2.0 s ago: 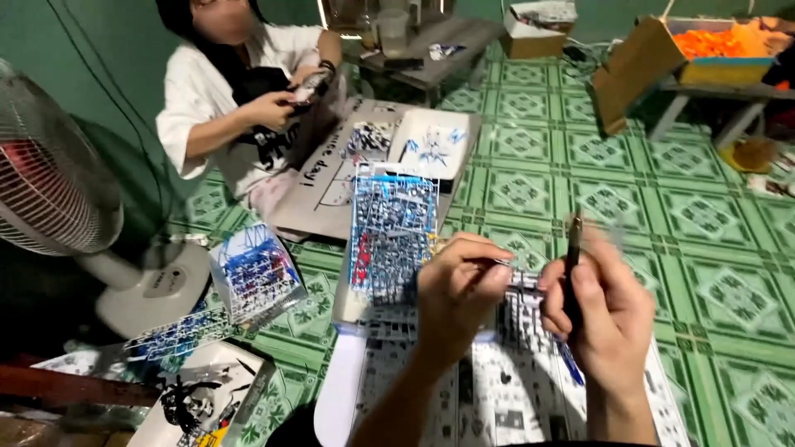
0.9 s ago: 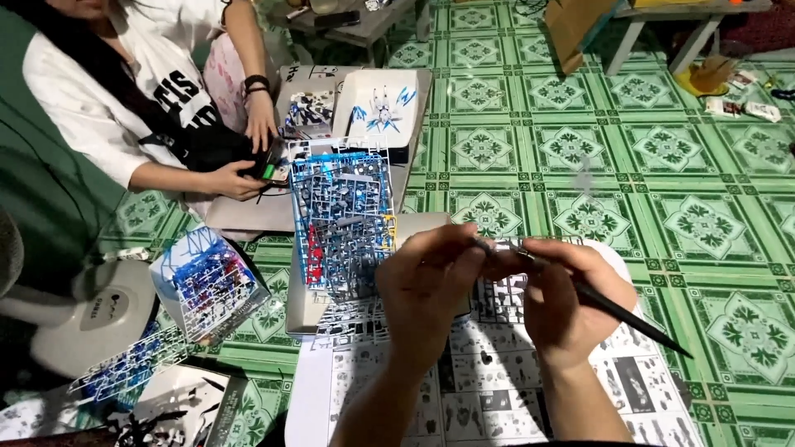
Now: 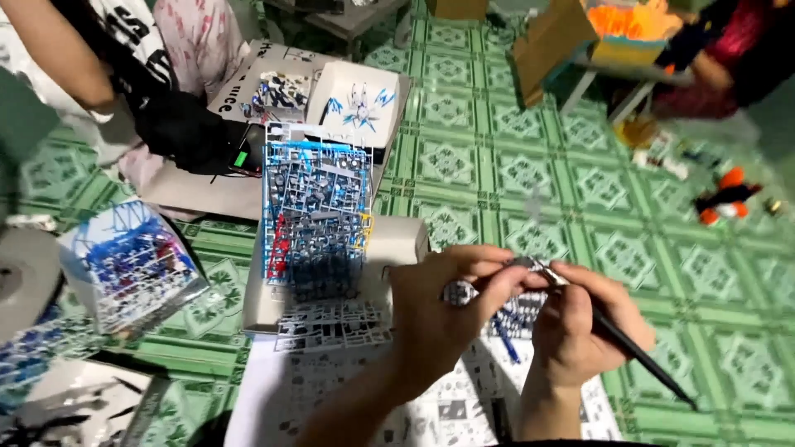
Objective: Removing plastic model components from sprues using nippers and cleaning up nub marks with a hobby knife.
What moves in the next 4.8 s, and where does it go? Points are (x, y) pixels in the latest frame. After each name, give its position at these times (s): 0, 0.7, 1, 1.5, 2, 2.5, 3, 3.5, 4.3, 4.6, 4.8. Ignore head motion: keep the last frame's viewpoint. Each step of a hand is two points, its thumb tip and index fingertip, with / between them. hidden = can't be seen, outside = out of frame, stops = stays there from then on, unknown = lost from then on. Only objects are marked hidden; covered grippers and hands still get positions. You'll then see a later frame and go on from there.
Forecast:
black hobby knife: (611, 330) (603, 343) (608, 350) (612, 353) (613, 360) (612, 344) (606, 338) (610, 336) (605, 342) (648, 364) (668, 374)
small grey plastic model part: (522, 263) (523, 262) (526, 265) (531, 264) (532, 266) (523, 265) (521, 263) (525, 267) (523, 277) (500, 264) (467, 258)
left hand: (517, 280)/(509, 257) (516, 280)/(514, 260) (518, 279)/(518, 261) (524, 277)/(522, 256) (520, 280)/(521, 256) (515, 283)/(521, 247) (507, 281)/(502, 254) (519, 286)/(510, 259) (522, 295)/(510, 271) (495, 278)/(482, 255) (459, 261)/(456, 249)
right hand: (575, 289)/(570, 273) (563, 292)/(565, 275) (562, 294)/(564, 276) (558, 293)/(563, 278) (551, 287)/(559, 273) (556, 280)/(559, 259) (557, 305)/(570, 280) (558, 301)/(567, 278) (548, 304)/(552, 284) (623, 295)/(616, 298) outside

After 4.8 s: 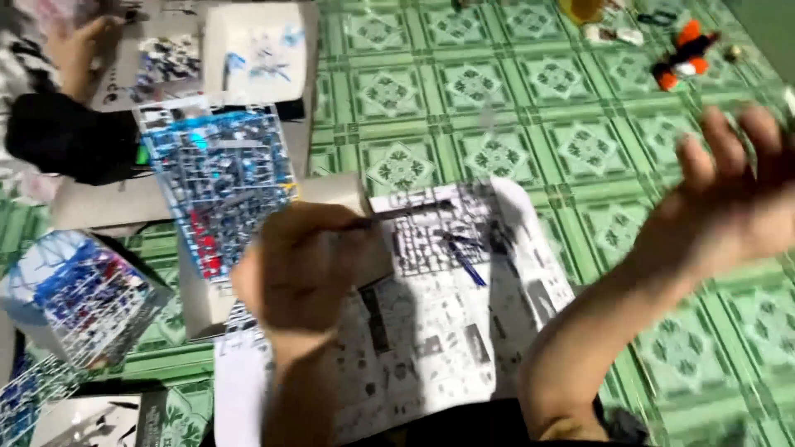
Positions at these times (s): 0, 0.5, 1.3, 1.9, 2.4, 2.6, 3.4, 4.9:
black hobby knife: (637, 268) (689, 266) (534, 170) (598, 254) (614, 257) (652, 249) (652, 308) (582, 319)
small grey plastic model part: (363, 223) (417, 229) hidden hidden hidden hidden (483, 256) (473, 266)
left hand: (359, 227)/(342, 219) (414, 235)/(397, 228) (552, 299)/(553, 305) (580, 305)/(581, 298) (578, 303)/(571, 297) (575, 292)/(573, 286) (478, 279)/(457, 252) (471, 286)/(455, 267)
right hand: outside/(792, 121) (662, 233)/(644, 220) (539, 169)/(539, 161) (593, 256)/(591, 242) (595, 261)/(605, 240) (634, 234)/(634, 220) (556, 262)/(562, 241) (510, 272)/(527, 251)

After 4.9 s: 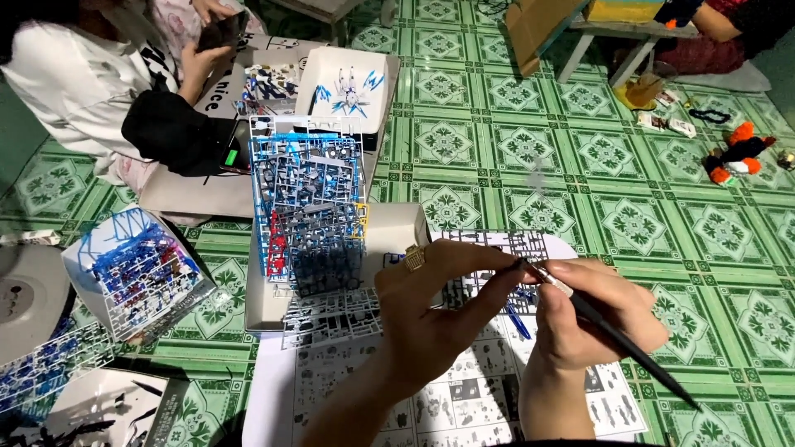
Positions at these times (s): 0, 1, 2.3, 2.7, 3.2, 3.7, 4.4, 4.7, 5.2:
black hobby knife: (611, 333) (628, 308) (586, 289) (578, 291) (658, 242) (508, 332) stops
blue-handled nippers: (517, 318) (517, 318) (517, 318) (517, 318) (517, 318) (517, 318) (517, 318) (549, 313) (564, 336)
small grey plastic model part: (522, 264) (521, 259) (516, 271) (511, 272) (495, 260) (510, 272) (534, 274) hidden hidden
left hand: (517, 282)/(507, 261) (512, 273)/(501, 246) (500, 284)/(505, 256) (496, 284)/(503, 260) (482, 277)/(474, 246) (499, 285)/(493, 255) (544, 272)/(548, 265) (547, 299)/(556, 292) (468, 343)/(477, 341)
right hand: (547, 286)/(565, 269) (602, 291)/(593, 260) (587, 283)/(572, 272) (569, 284)/(566, 275) (617, 173)/(617, 162) (491, 337)/(485, 325) (523, 317)/(568, 257) (540, 337)/(576, 271) (559, 378)/(587, 332)

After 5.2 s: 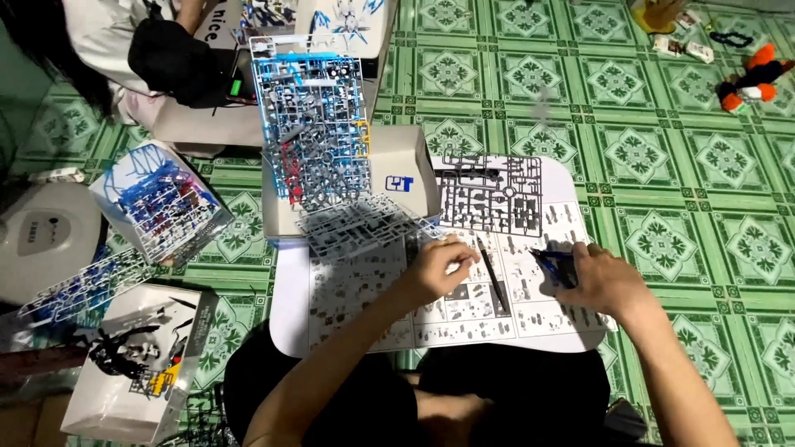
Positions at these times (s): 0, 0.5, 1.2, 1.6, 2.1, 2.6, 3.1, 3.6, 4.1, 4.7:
blue-handled nippers: (558, 264) (571, 233) outside outside outside outside outside outside outside outside
left hand: (468, 263)/(476, 261) (472, 249)/(473, 238) (530, 147)/(525, 122) (529, 149)/(534, 127) (530, 150)/(537, 130) (534, 149)/(539, 129) (533, 150)/(541, 132) (531, 152)/(539, 133) (534, 153)/(541, 136) (523, 146)/(524, 125)
right hand: (551, 298)/(579, 259) (553, 241)/(536, 228) (540, 149)/(558, 95) (543, 153)/(560, 105) (544, 158)/(563, 110) (545, 161)/(564, 115) (551, 156)/(568, 117) (552, 158)/(565, 119) (556, 162)/(566, 125) (545, 157)/(558, 111)

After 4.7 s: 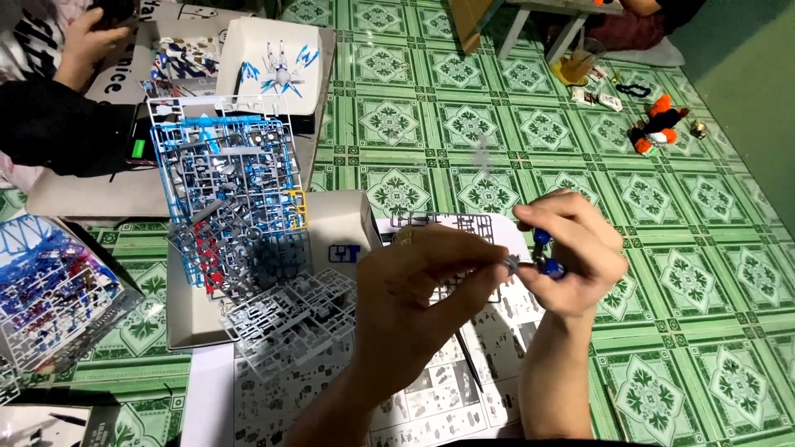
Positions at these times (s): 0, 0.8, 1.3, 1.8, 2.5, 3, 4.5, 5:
blue-handled nippers: (544, 253) (539, 261) (539, 262) (537, 262) (538, 263) (571, 284) (538, 272) (536, 274)
small grey plastic model part: (512, 262) (521, 277) (519, 278) (516, 279) (516, 278) (515, 277) (525, 294) (521, 295)
left hand: (497, 284)/(496, 257) (502, 295)/(513, 266) (502, 298)/(510, 267) (501, 296)/(509, 266) (501, 296)/(504, 268) (516, 297)/(509, 266) (505, 303)/(514, 282) (502, 304)/(510, 287)
right hand: (513, 266)/(522, 210) (513, 276)/(522, 216) (515, 280)/(523, 219) (499, 271)/(517, 222) (513, 276)/(515, 226) (530, 291)/(529, 270) (516, 297)/(515, 240) (516, 299)/(513, 242)

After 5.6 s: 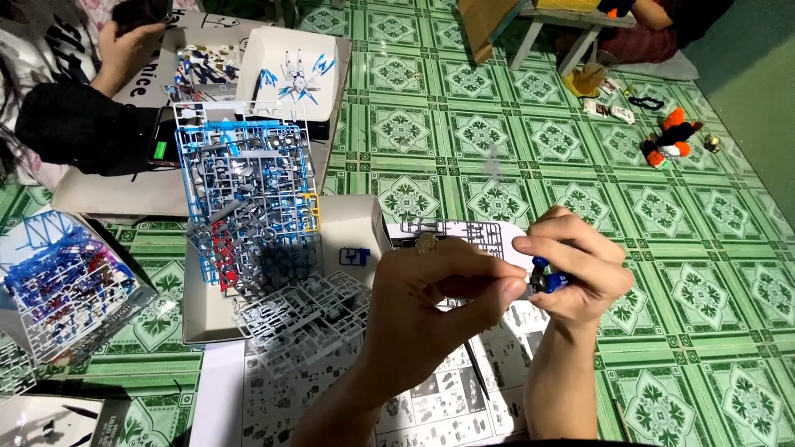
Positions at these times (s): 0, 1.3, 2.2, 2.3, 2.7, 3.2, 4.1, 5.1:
black hobby knife: (473, 368) (473, 368) (496, 321) (535, 279) (639, 261) (635, 253) (630, 284) (626, 285)
blue-handled nippers: (547, 276) (504, 310) (506, 332) stops
small grey plastic model part: (527, 289) (568, 330) (487, 295) (497, 267) (532, 215) (537, 215) (538, 220) (538, 222)
left hand: (509, 300)/(512, 282) (547, 350)/(544, 321) (493, 309)/(481, 286) (502, 287)/(488, 270) (515, 234)/(515, 220) (525, 231)/(517, 220) (523, 237)/(522, 221) (527, 239)/(524, 223)
right hand: (525, 297)/(523, 245) (500, 319)/(514, 298) (504, 304)/(487, 294) (529, 285)/(528, 268) (652, 245)/(610, 242) (623, 242)/(607, 226) (607, 251)/(598, 250) (603, 250)/(596, 260)

